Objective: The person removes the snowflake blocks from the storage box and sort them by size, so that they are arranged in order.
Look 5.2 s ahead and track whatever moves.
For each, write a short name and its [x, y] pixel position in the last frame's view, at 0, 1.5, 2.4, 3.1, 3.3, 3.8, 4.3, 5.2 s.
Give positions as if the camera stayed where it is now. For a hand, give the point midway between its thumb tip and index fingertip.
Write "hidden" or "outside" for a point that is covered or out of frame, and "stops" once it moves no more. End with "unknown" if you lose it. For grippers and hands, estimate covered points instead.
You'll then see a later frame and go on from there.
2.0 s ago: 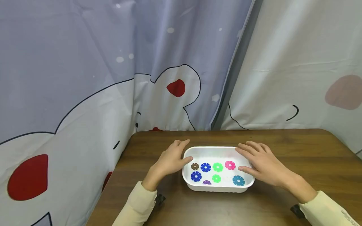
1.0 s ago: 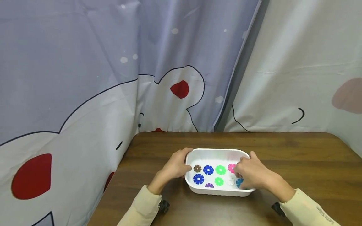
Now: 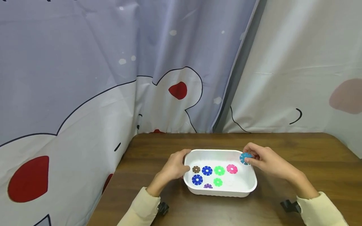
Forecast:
light blue snowflake block: [246, 159] [261, 173] stops
pink snowflake block: [232, 169] [232, 169] [230, 170] [231, 166] [236, 159] [251, 154] [269, 164] [273, 171]
right hand: [241, 158] [254, 164] [228, 169] [227, 166] [229, 160] [245, 155] [263, 161] [267, 170]

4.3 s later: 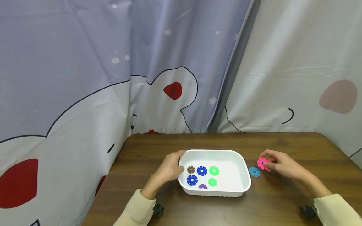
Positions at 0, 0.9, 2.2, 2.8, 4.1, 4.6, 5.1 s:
pink snowflake block: [263, 163] [266, 171] stops
large green snowflake block: [214, 171] [214, 171] [214, 171] [214, 170] [227, 157] [243, 155] [262, 158]
right hand: [257, 160] [261, 169] [217, 162] [209, 172] [222, 158] [238, 156] [256, 156]

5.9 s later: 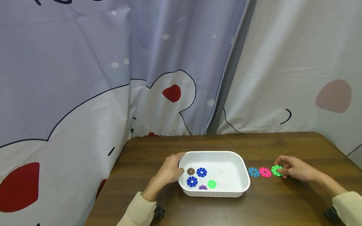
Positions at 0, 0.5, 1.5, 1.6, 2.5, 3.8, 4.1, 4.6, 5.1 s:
dark blue snowflake block: [201, 172] [201, 172] [201, 172] [201, 172] [201, 172] [212, 163] [220, 159] [238, 156] [255, 158]
right hand: [272, 168] [271, 169] [247, 155] [242, 155] [207, 168] [206, 164] [215, 159] [233, 155] [248, 156]

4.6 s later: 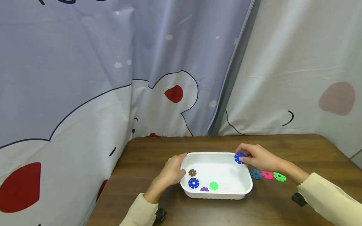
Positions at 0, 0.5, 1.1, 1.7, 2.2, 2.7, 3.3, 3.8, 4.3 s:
dark blue snowflake block: [240, 158] [257, 160] [278, 163] [290, 171] [293, 175] stops
right hand: [235, 157] [251, 158] [272, 160] [283, 168] [285, 172] [280, 165] [244, 160] [217, 164] [198, 175]

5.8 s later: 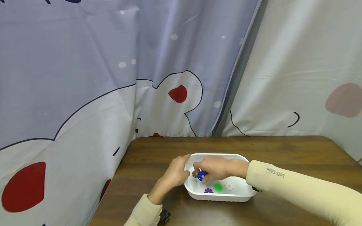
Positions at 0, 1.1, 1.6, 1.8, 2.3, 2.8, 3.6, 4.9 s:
dark blue snowflake block: [202, 176] [261, 159] [292, 164] [303, 167] [312, 175] [312, 179] stops
right hand: [199, 177] [255, 158] [286, 161] [295, 164] [304, 172] [305, 175] [269, 164] [226, 186]

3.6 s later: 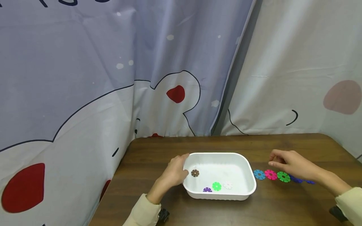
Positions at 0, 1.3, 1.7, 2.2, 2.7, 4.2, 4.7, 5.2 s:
small white snowflake block: [227, 186] [227, 186] [228, 183] [234, 168] [250, 164] [313, 168] [315, 172] [318, 176]
right hand: [266, 162] [223, 185] [226, 184] [229, 172] [244, 164] [308, 167] unknown

